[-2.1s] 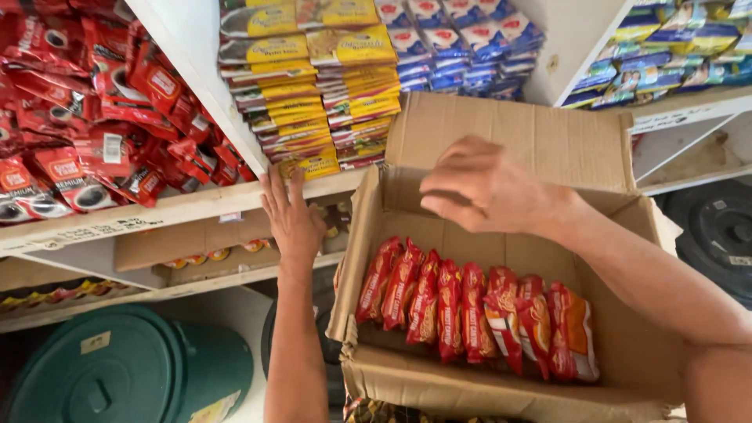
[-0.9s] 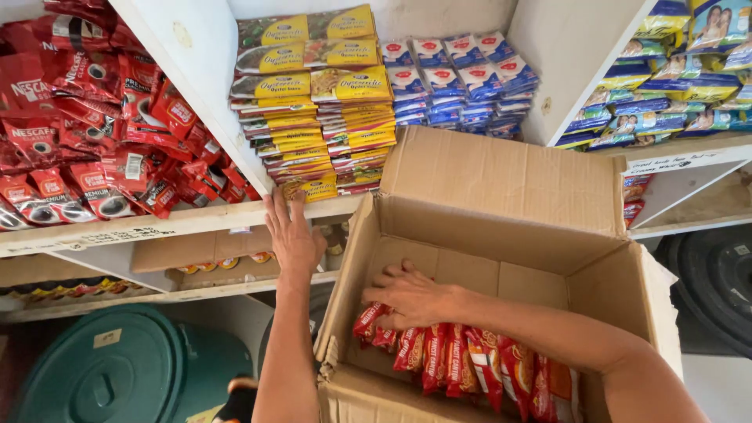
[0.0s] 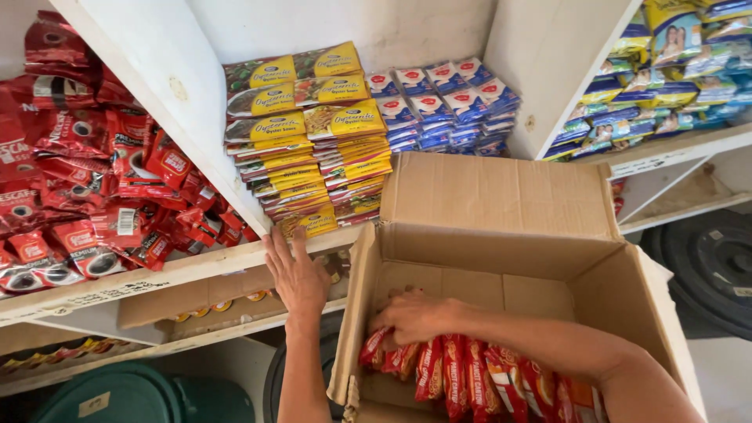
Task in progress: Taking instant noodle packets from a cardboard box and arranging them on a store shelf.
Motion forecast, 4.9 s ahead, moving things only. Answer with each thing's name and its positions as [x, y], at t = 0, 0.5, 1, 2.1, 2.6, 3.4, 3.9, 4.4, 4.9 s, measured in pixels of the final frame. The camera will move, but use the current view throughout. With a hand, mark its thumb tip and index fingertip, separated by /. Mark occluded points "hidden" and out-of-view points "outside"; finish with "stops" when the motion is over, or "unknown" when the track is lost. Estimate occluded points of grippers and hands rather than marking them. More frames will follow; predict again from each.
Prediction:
red instant noodle packet: [376, 344] [400, 287] [440, 289] [480, 290] [470, 294] [458, 290] [445, 275] [454, 279] [452, 272]
left hand: [319, 262]/[298, 228] [320, 261]/[301, 227] [390, 264]/[370, 229] [435, 259]/[430, 244] [408, 247]/[409, 244] [427, 284]/[431, 261] [425, 284]/[411, 255] [443, 299]/[426, 255] [444, 298]/[424, 255]
right hand: [391, 348]/[381, 334] [420, 286]/[409, 266] [467, 265]/[456, 244] [504, 240]/[498, 238] [497, 236]/[489, 238] [469, 331]/[473, 298] [500, 307]/[491, 300] [508, 297]/[507, 291] [507, 289]/[508, 284]

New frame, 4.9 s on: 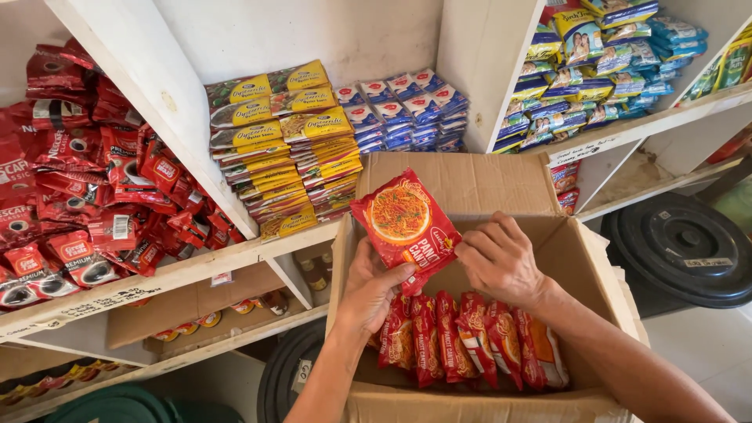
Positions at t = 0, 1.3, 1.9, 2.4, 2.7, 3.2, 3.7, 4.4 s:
red instant noodle packet: [407, 229] [425, 247] [430, 247] [435, 249] [435, 247] [439, 239] [412, 245] [370, 239]
left hand: [410, 267]/[392, 234] [391, 248]/[386, 231] [380, 246]/[377, 242] [394, 258]/[384, 237] [392, 256]/[380, 239] [410, 265]/[399, 243] [400, 251]/[390, 234] [387, 283]/[343, 249]
right hand: [463, 253]/[462, 247] [470, 223]/[467, 223] [482, 210]/[476, 213] [476, 216]/[473, 211] [481, 216]/[482, 210] [488, 208]/[486, 205] [453, 238]/[474, 196] [426, 242]/[381, 217]

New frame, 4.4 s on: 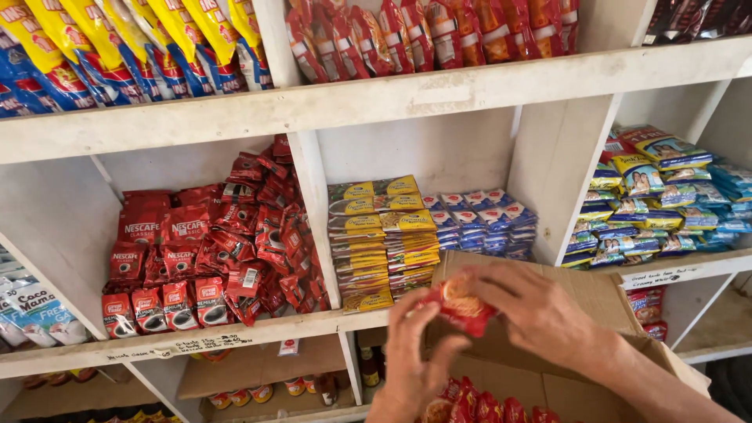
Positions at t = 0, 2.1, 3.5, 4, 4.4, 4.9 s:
red instant noodle packet: [459, 305] outside hidden hidden hidden hidden
right hand: [506, 319]/[471, 289] outside [398, 56]/[409, 57] [467, 249]/[475, 244] [503, 347]/[506, 345] [431, 383]/[426, 356]

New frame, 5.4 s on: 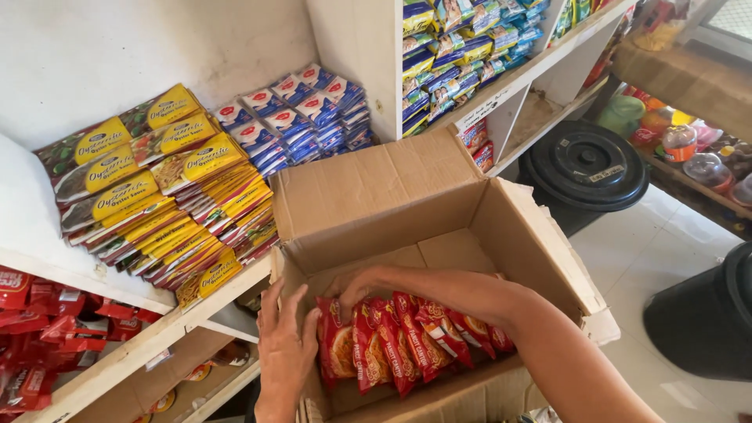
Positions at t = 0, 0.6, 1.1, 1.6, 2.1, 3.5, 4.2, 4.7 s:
red instant noodle packet: [336, 340] [331, 283] [340, 257] [355, 259] [368, 243] [373, 245] [362, 255] [354, 260]
left hand: [316, 312]/[303, 287] [289, 300]/[266, 274] [322, 284]/[304, 261] [314, 281]/[310, 274] [315, 283]/[314, 266] [318, 269]/[323, 264] [314, 272]/[307, 264] [298, 271]/[291, 271]
right hand: [347, 324]/[329, 316] [356, 274]/[335, 254] [385, 220]/[371, 202] [395, 212]/[400, 203] [413, 186]/[415, 182] [420, 176]/[423, 178] [418, 224]/[412, 208] [413, 223]/[409, 200]

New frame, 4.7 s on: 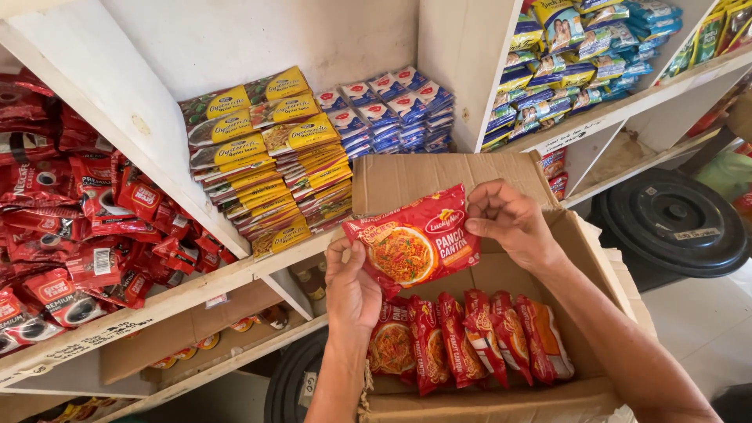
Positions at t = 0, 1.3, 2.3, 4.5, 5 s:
red instant noodle packet: [414, 242] [412, 246] [402, 192] outside outside
left hand: [356, 245]/[350, 243] [366, 248]/[369, 232] [328, 240]/[332, 219] unknown
right hand: [471, 226]/[472, 204] [459, 248]/[430, 229] [433, 208]/[421, 177] outside outside

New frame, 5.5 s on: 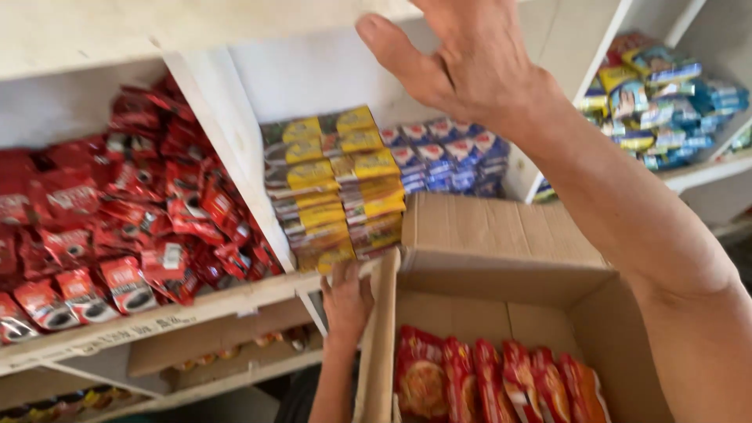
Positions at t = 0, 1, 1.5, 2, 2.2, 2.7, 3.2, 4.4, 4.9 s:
red instant noodle packet: [421, 375] [413, 360] [408, 366] [403, 326] [411, 306] [426, 283] [423, 281] [384, 263] [387, 268]
left hand: [366, 277]/[359, 260] [405, 286]/[397, 288] [400, 288]/[395, 273] [401, 281]/[389, 265] [403, 278]/[384, 252] [429, 298]/[402, 252] [422, 294]/[400, 256] [382, 279]/[363, 252] [342, 271]/[349, 251]
right hand: [406, 59]/[397, 27] [413, 330]/[405, 307] [407, 327]/[406, 329] [414, 287]/[411, 290] [421, 266]/[417, 267] [435, 243]/[430, 237] [459, 240]/[457, 234] [442, 282]/[437, 280] [451, 259]/[448, 256]

